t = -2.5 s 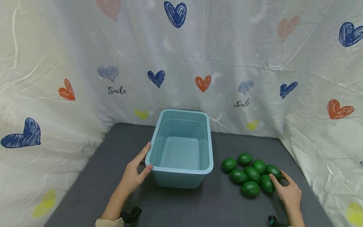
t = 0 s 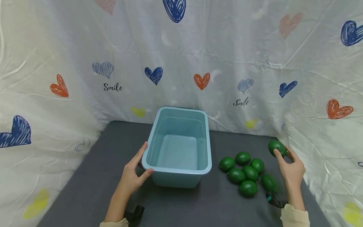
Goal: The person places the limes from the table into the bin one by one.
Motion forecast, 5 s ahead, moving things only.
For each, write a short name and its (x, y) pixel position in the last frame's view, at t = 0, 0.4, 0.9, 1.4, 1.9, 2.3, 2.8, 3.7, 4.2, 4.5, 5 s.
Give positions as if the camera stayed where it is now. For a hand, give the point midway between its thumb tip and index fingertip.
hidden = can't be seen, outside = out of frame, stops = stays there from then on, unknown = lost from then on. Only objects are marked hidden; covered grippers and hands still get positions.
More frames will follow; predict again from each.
green lime: (277, 149) (266, 144) (245, 145) (228, 142) (217, 134) (210, 130) (195, 132) hidden hidden (180, 156) (180, 156)
right hand: (268, 146) (256, 141) (235, 143) (219, 139) (208, 132) (202, 129) (188, 130) (194, 131) (208, 136) (214, 140) (226, 148)

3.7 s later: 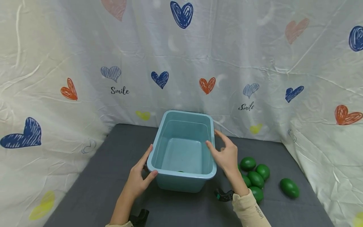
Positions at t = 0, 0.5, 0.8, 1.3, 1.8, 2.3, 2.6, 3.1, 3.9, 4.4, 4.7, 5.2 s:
green lime: (289, 188) (289, 188) (289, 188) (289, 188) (289, 188) (289, 188) (289, 188) (289, 188) (290, 185) (287, 184) (285, 183) (285, 172)
right hand: (199, 135) (213, 140) (219, 144) (231, 152) (239, 158) (248, 163) (255, 168) (265, 174) (276, 181) (278, 182) (278, 182) (279, 173)

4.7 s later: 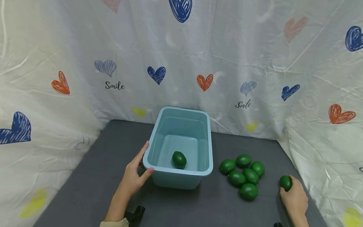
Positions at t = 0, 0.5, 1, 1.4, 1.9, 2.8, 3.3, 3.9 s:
green lime: (286, 183) (287, 174) (284, 165) (277, 165) (264, 160) (240, 153) (229, 149) (213, 143)
right hand: (272, 179) (273, 170) (269, 161) (262, 160) (248, 156) (226, 149) (216, 145) (202, 140)

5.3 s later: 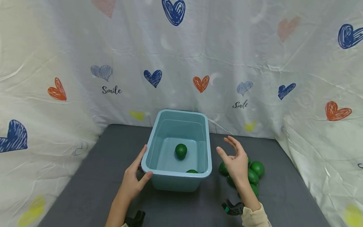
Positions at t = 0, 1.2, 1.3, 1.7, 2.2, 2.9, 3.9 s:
green lime: (254, 190) (254, 190) (254, 190) (254, 190) (249, 190) (250, 189) (248, 182)
right hand: (211, 141) (243, 177) (243, 179) (239, 188) (238, 189) (236, 186) (236, 177)

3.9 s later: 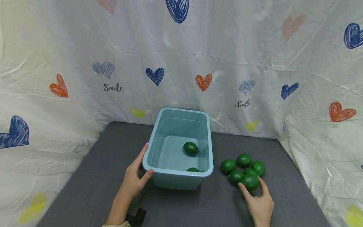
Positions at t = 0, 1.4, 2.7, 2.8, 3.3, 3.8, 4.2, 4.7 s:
green lime: (250, 182) (228, 144) (203, 135) (201, 137) (188, 156) stops
right hand: (237, 177) (214, 141) (190, 132) (189, 133) (194, 133) (204, 136) (214, 139) (225, 147)

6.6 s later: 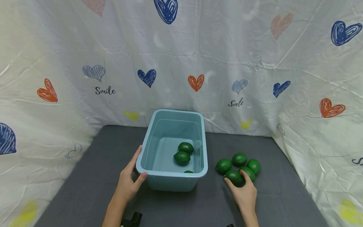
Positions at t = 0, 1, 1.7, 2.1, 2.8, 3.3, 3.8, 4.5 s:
green lime: (234, 178) (232, 179) (233, 177) (234, 171) (239, 154) (239, 144) (224, 138) (207, 135)
right hand: (221, 172) (220, 173) (221, 171) (221, 164) (226, 149) (226, 141) (211, 135) (197, 133)

